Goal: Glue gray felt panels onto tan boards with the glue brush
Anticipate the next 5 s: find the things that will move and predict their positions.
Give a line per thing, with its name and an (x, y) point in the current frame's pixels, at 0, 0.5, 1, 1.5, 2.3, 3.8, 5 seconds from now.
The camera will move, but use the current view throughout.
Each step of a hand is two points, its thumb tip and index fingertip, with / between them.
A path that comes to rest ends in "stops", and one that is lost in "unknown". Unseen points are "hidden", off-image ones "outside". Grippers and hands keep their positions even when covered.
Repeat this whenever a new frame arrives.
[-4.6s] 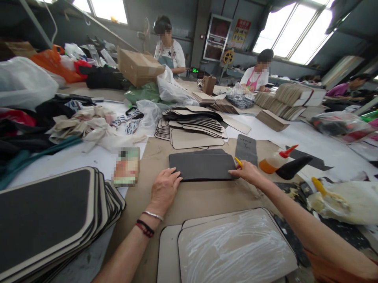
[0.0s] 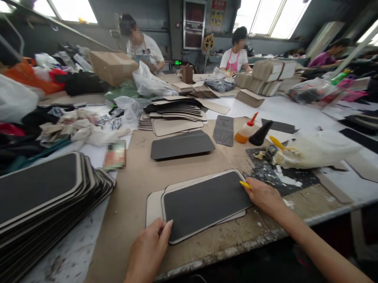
yellow-handled glue brush: (248, 187) (246, 186) (249, 185) (246, 188) (244, 188) (131, 153) (233, 164)
gray felt panel: (207, 204) (205, 206) (204, 206) (192, 213) (193, 208) outside (7, 185)
tan rounded board: (207, 206) (207, 206) (205, 207) (190, 217) (190, 211) outside (9, 186)
left hand: (167, 223)/(165, 240) (167, 223)/(164, 239) (168, 222)/(164, 222) (149, 222)/(140, 234) (143, 219)/(137, 234) unknown
right hand: (247, 186)/(248, 190) (244, 185)/(247, 189) (245, 183)/(247, 187) (234, 190)/(240, 195) (231, 193)/(240, 199) (95, 151)/(123, 151) (223, 141)/(226, 161)

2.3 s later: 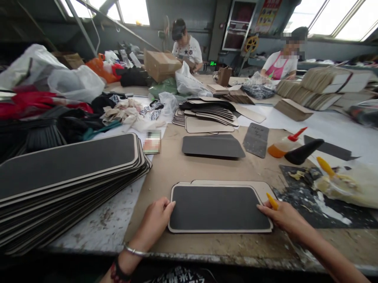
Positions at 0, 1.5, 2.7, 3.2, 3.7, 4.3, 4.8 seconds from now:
yellow-handled glue brush: (275, 205) (187, 144) (275, 177) (369, 200) (363, 215) (254, 193) (258, 211)
gray felt panel: (219, 208) (83, 154) (120, 147) stops
tan rounded board: (219, 209) (75, 157) (121, 149) stops
left hand: (174, 202)/(168, 212) outside unknown
right hand: (258, 206)/(269, 215) (161, 136)/(178, 140) (268, 151)/(265, 172) (363, 194)/(359, 198) (348, 205)/(340, 207) (251, 187)/(251, 190) (253, 209)/(249, 208)

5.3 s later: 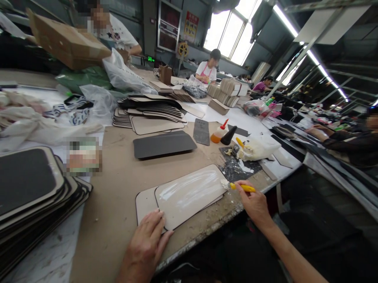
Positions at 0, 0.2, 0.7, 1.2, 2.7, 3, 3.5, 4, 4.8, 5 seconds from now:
yellow-handled glue brush: (239, 186) (243, 183) (195, 212) (189, 202) (237, 193) (244, 183) (233, 164) (201, 142) (196, 146) (193, 149)
left hand: (167, 231)/(167, 219) (168, 232)/(167, 219) (166, 231)/(166, 220) (167, 231)/(167, 221) (168, 231)/(167, 222) (168, 231)/(166, 220) (164, 232)/(163, 220) (148, 196)/(145, 186) (150, 154)/(150, 151) (150, 153)/(150, 151)
right hand: (238, 186)/(236, 187) (240, 181)/(238, 181) (196, 210)/(193, 210) (194, 196)/(192, 197) (235, 191)/(233, 191) (243, 180)/(241, 181) (232, 160)/(231, 162) (195, 142)/(199, 148) (193, 148)/(193, 149) (192, 151)/(192, 149)

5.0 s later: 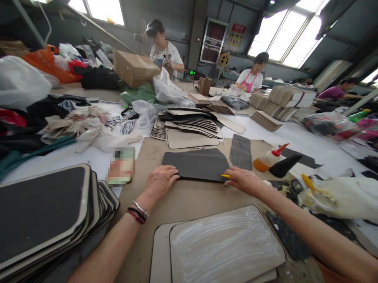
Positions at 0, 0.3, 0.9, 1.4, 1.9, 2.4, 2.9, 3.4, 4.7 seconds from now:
yellow-handled glue brush: (229, 177) (228, 177) (248, 164) (266, 194) (307, 250) (278, 230) (273, 227) (278, 227) (269, 249)
gray felt panel: (196, 167) (197, 166) (200, 148) (201, 173) (225, 250) (229, 250) (227, 248) (225, 251) (200, 265)
tan rounded board: (226, 248) (226, 248) (226, 248) (226, 248) (226, 248) (226, 248) (226, 248) (226, 248) (199, 263)
left hand: (178, 175)/(179, 171) (177, 174)/(178, 171) (217, 185)/(212, 173) (201, 179)/(199, 186) (176, 257)/(170, 238) (183, 270)/outside (180, 270)/outside (178, 278)/(172, 268) (142, 272)/(133, 275)
right hand: (228, 180)/(227, 177) (228, 180)/(226, 178) (236, 158)/(232, 162) (248, 189)/(245, 192) (287, 246)/(286, 251) (271, 229)/(273, 235) (265, 226)/(267, 231) (268, 227)/(274, 232) (250, 248)/(261, 261)

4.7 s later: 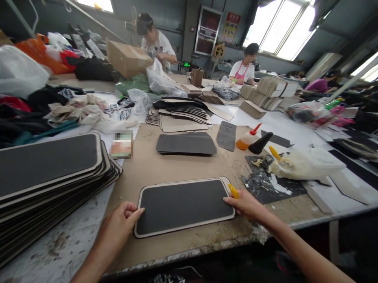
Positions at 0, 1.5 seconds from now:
left hand: (143, 208)/(136, 212) (157, 201)/(147, 214)

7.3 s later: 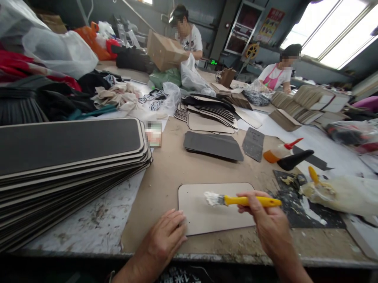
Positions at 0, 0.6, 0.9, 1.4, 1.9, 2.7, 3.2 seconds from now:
yellow-handled glue brush: (243, 201) (283, 206) (231, 219) (292, 238) (222, 230) (257, 202) (275, 170)
left hand: (181, 234)/(187, 227) (182, 234)/(188, 227) (178, 239)/(185, 235) (180, 239)/(184, 232) (178, 240)/(183, 235) (175, 241)/(183, 235) (186, 178)/(186, 176)
right hand: (250, 197)/(242, 197) (283, 201)/(281, 203) (234, 219)/(228, 215) (296, 237)/(292, 235) (227, 228)/(221, 221) (264, 202)/(259, 200) (270, 163)/(266, 167)

